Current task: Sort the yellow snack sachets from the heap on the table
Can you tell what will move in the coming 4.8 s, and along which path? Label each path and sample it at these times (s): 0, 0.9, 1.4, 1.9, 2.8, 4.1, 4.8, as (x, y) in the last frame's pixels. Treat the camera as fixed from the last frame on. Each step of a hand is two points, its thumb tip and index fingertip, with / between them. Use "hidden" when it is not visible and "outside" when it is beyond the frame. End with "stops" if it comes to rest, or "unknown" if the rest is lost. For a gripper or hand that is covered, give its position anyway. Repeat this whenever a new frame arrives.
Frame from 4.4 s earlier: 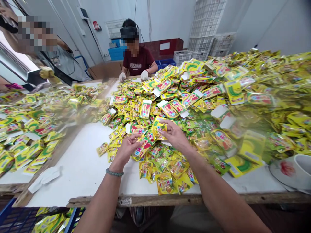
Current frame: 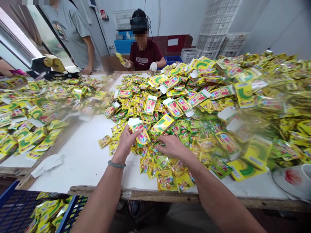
yellow watermelon-print snack box: (139, 133) (148, 148) (140, 143) (142, 145) (146, 149) (145, 149) (152, 143)
yellow snack sachet: hidden hidden (151, 150) (154, 134) (153, 134) hidden hidden
left hand: (143, 128)/(138, 124) (155, 141)/(154, 134) (146, 134)/(143, 129) unknown
right hand: (155, 147)/(156, 142) (156, 134)/(158, 134) (151, 156)/(155, 148) (155, 130)/(164, 134) (153, 136)/(155, 137) (149, 137)/(149, 133) (156, 133)/(158, 125)

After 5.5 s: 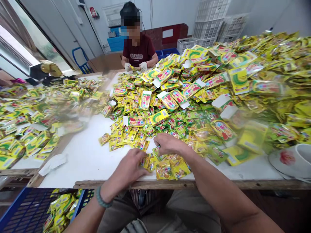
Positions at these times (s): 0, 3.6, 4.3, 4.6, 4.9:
yellow watermelon-print snack box: hidden hidden (96, 100) (122, 130) (142, 137)
left hand: (148, 168)/(148, 156) (94, 88)/(96, 92) (92, 92)/(93, 91) (124, 117)/(123, 118) (146, 125)/(144, 120)

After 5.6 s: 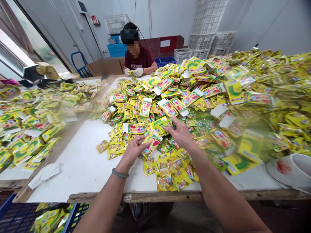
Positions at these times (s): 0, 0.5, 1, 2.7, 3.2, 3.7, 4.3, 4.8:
small stack of snack sachets: hidden hidden hidden (150, 165) (157, 145) (148, 142) (150, 140) (150, 143)
right hand: (164, 127)/(166, 127) (157, 133)/(162, 132) (153, 131)/(160, 130) (147, 167)/(150, 159) (159, 139)/(158, 138) (156, 138)/(162, 141) (153, 135)/(155, 133) (152, 139)/(153, 136)

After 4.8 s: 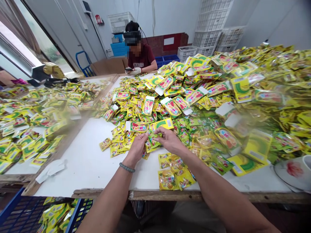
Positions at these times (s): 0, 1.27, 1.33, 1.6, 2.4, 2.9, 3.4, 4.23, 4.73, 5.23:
yellow watermelon-print snack box: (137, 127) (143, 121) (143, 122) (139, 119) (152, 139) (149, 138) (155, 139) (153, 139) (151, 142) hidden
yellow snack box with green swirl: (162, 125) (162, 125) (162, 125) (162, 125) hidden hidden hidden hidden hidden (156, 134)
small stack of snack sachets: (153, 142) (153, 139) (153, 140) (154, 136) (167, 131) (167, 127) (168, 129) hidden hidden hidden
left hand: (151, 132)/(151, 137) (145, 125)/(136, 122) (147, 126)/(138, 123) (141, 123)/(139, 123) (150, 132)/(151, 136) (149, 132)/(150, 135) (153, 135)/(153, 134) (155, 135)/(153, 133) (155, 136)/(153, 135) unknown
right hand: (155, 137)/(155, 134) (154, 140)/(152, 136) (153, 141)/(151, 138) (157, 133)/(156, 131) (163, 128)/(163, 125) (168, 125)/(168, 122) (164, 131)/(164, 129) (161, 130)/(158, 127) (157, 134)/(154, 126) (167, 124)/(166, 122)

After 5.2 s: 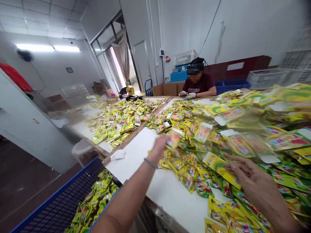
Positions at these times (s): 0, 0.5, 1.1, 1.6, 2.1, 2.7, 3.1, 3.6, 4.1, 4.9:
yellow snack box with green swirl: (221, 169) (219, 170) (196, 162) (195, 176) (192, 162) (194, 162) (198, 166) (194, 162) (197, 167) (197, 173)
green snack sachet: hidden hidden hidden hidden hidden (219, 171) (216, 171) (212, 169) (215, 166) hidden
right hand: (231, 162)/(229, 159) (221, 173)/(220, 162) (219, 168)/(214, 164) (218, 190)/(223, 184) (225, 201)/(226, 193) (222, 166)/(218, 164) (209, 169)/(213, 163) (207, 169)/(211, 163) (216, 169)/(215, 160) (223, 189)/(225, 179)

